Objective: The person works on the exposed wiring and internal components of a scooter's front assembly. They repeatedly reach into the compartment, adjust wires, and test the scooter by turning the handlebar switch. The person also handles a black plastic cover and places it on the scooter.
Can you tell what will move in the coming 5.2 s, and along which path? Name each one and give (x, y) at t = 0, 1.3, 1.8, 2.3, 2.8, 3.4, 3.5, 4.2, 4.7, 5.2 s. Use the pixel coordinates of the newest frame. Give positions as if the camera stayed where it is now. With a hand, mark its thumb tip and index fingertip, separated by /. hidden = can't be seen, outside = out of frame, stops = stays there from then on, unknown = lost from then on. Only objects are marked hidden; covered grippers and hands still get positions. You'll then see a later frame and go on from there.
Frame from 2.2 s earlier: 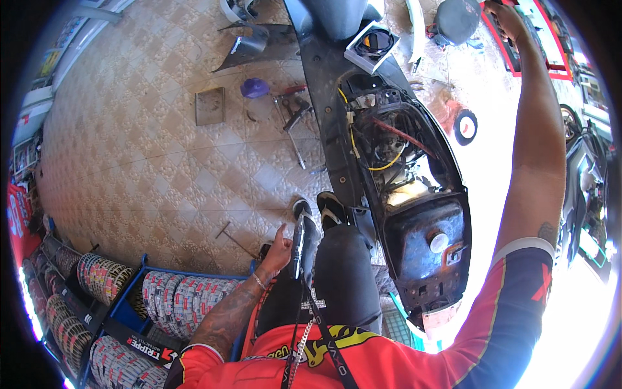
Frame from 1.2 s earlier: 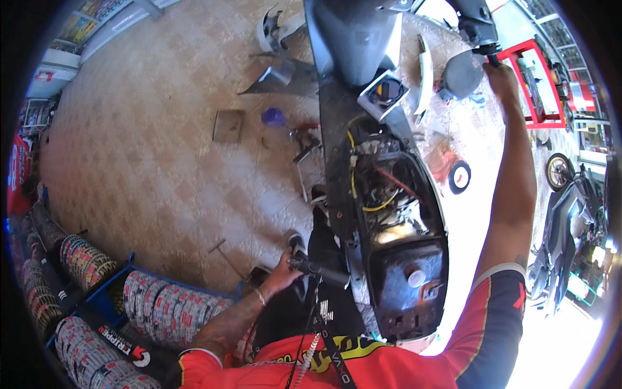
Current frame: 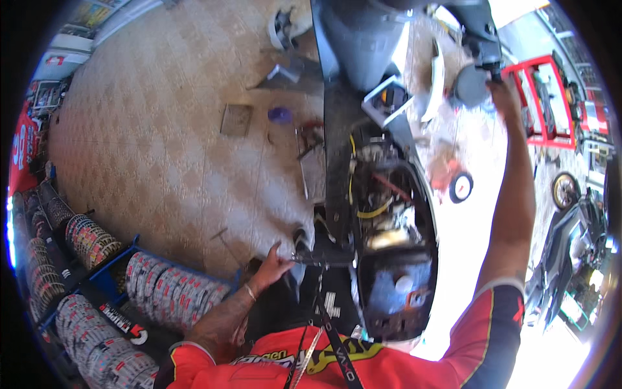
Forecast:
left hand: (292, 264)/(278, 244) (295, 273)/(286, 257) (283, 279)/(272, 265) (288, 272)/(277, 257) (280, 271)/(268, 255) (275, 276)/(262, 257) (272, 277)/(259, 258) (268, 290)/(254, 272) (276, 291)/(262, 273) (274, 292)/(260, 274)
right hand: (486, 80)/(491, 84) (482, 77)/(485, 83) (485, 74)/(491, 76) (485, 72)/(488, 78) (441, 173)/(472, 161) (406, 264)/(418, 252) stops

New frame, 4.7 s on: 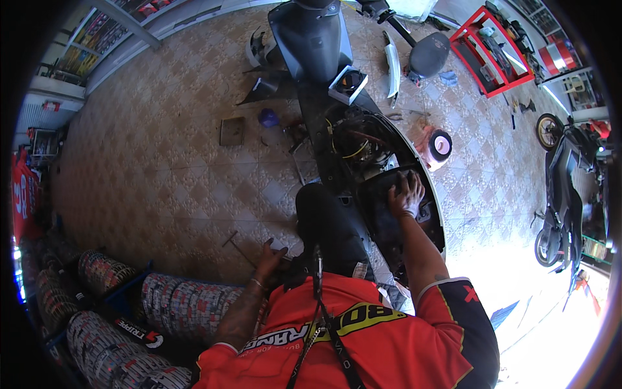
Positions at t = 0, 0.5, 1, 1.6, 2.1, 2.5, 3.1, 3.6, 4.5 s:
left hand: (286, 250)/(271, 240) (285, 252)/(270, 242) (291, 259)/(275, 248) (299, 264)/(285, 253) (281, 274)/(272, 264) (283, 273)/(273, 264) (282, 265)/(271, 258) (281, 262)/(271, 256) (268, 265)/(260, 257)

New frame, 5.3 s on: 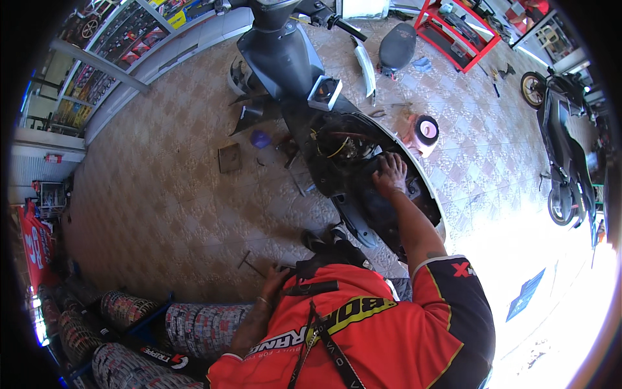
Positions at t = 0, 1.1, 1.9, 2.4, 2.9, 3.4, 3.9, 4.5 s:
partly dismantled black and white scooter: (338, 134) (338, 134) (340, 139) (340, 141) (347, 142) stops
left hand: (288, 269)/(280, 263) (283, 269)/(275, 259) (290, 284)/(277, 268) (295, 293)/(284, 275) (295, 283)/(283, 265) (288, 274)/(276, 257) (298, 289)/(284, 271) (289, 287)/(277, 270)
right hand: (378, 173)/(382, 156) (441, 274)/(443, 274) (429, 222)/(444, 207) (428, 231)/(442, 216) (408, 247)/(427, 234) (412, 248)/(411, 240) (405, 247)/(421, 239) (410, 246)/(420, 237)

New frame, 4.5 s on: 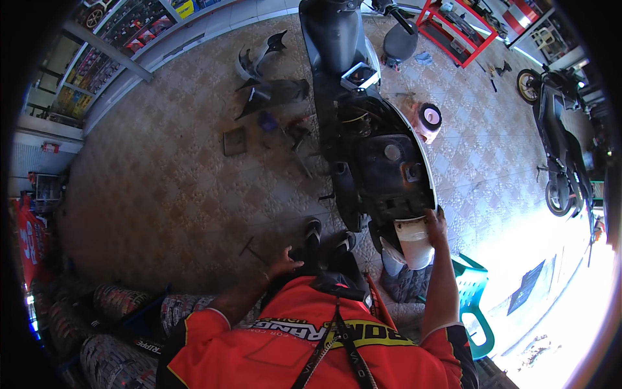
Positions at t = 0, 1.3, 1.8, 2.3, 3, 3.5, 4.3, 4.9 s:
left hand: (303, 263)/(288, 247) (275, 269)/(272, 253) (276, 258)/(260, 244) (275, 240)/(277, 233) (269, 260)/(273, 252) (273, 258)/(273, 248) (277, 253)/(274, 243) (275, 257)/(277, 247)
right hand: (427, 213)/(435, 206) (430, 220)/(434, 215) (428, 217)/(436, 216) (424, 218)/(438, 219) (427, 215)/(435, 209) (427, 220)/(438, 220) (431, 222)/(436, 213) (432, 218)/(435, 215)

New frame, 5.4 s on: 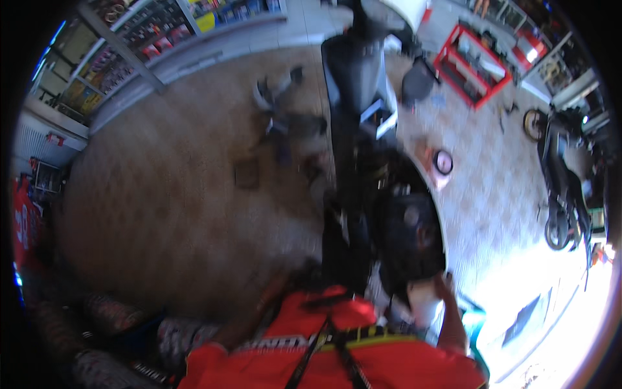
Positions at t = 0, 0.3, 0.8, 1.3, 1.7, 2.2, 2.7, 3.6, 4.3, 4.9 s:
left hand: (292, 288)/(294, 276) (290, 297)/(290, 285) (284, 298)/(283, 286) (286, 296)/(286, 286) (290, 296)/(288, 287) (294, 304)/(283, 287) (298, 283)/(287, 282) (295, 278)/(288, 268) (302, 290)/(294, 278) (300, 299)/(291, 285)
right hand: (441, 261)/(447, 258) (442, 275)/(443, 269) (441, 270)/(446, 267) (441, 240)/(458, 226) (427, 102)/(440, 91) (428, 76)/(433, 80) (434, 81)/(440, 86) (405, 202)/(416, 193) (406, 204)/(418, 195) (388, 198)/(396, 191)

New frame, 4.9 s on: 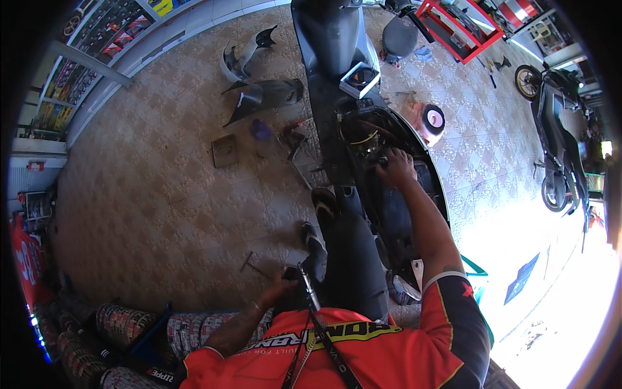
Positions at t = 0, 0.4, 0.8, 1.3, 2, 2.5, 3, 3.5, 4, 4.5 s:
left hand: (296, 283)/(284, 268) (291, 287)/(282, 272) (292, 288)/(291, 278) (290, 281)/(287, 268) (280, 278)/(266, 266) (293, 286)/(283, 270) (287, 270)/(269, 255) (286, 277)/(270, 265) (293, 269)/(276, 254) (287, 278)/(269, 265)
right hand: (378, 166)/(386, 157) (353, 176)/(368, 167) (356, 174)/(369, 165) (360, 185)/(365, 178) (358, 180)/(370, 168) (361, 181)/(374, 170) (357, 181)/(370, 170) (357, 182)/(371, 169) (356, 181)/(370, 174) (358, 181)/(374, 166)

